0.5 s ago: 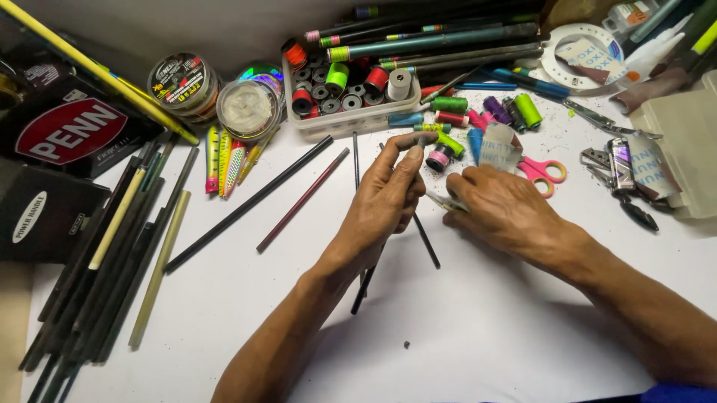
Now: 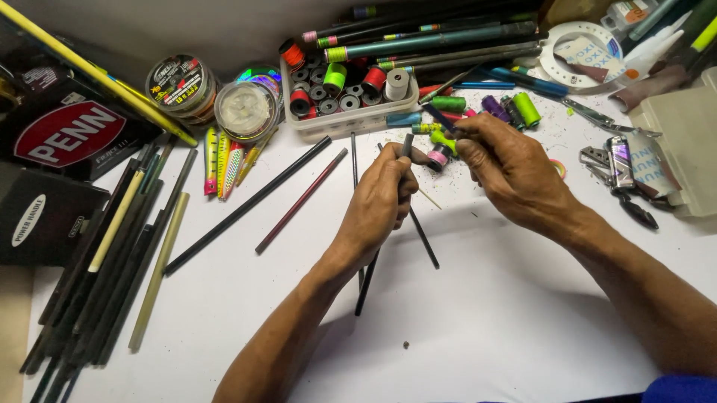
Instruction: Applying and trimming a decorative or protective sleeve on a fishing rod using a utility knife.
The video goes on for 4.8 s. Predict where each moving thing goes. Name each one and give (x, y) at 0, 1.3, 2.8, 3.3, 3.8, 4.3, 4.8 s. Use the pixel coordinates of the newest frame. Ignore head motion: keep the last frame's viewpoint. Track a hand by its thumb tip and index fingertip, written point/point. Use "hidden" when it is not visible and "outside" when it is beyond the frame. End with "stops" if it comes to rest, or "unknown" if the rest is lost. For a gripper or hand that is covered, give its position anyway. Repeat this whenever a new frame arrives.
yellow utility knife: (459, 132) (440, 160) (443, 159) (443, 159) (440, 163) (450, 152) (445, 163)
left hand: (402, 156)/(426, 163) (421, 157)/(421, 189) (428, 155)/(422, 194) (427, 156)/(421, 195) (422, 159)/(418, 197) (429, 157)/(424, 195) (428, 159)/(424, 202)
right hand: (460, 141)/(445, 135) (439, 164)/(428, 150) (439, 163)/(432, 147) (439, 164)/(431, 150) (439, 164)/(428, 151) (446, 157)/(437, 143) (437, 163)/(430, 151)

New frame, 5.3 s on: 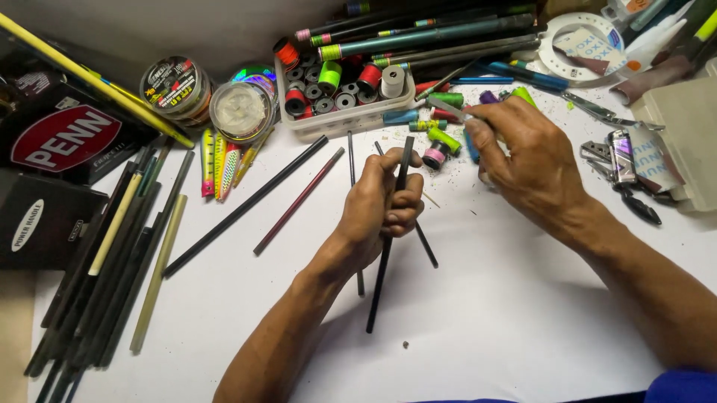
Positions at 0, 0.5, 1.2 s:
yellow utility knife: (473, 120) (455, 209) (471, 208)
folded sandpaper piece: (499, 137) (499, 137) (482, 153)
left hand: (394, 155)/(420, 163) (384, 149)/(411, 142) (410, 160)/(428, 149)
right hand: (471, 121)/(467, 115) (440, 184)/(449, 182) (489, 158)/(489, 131)

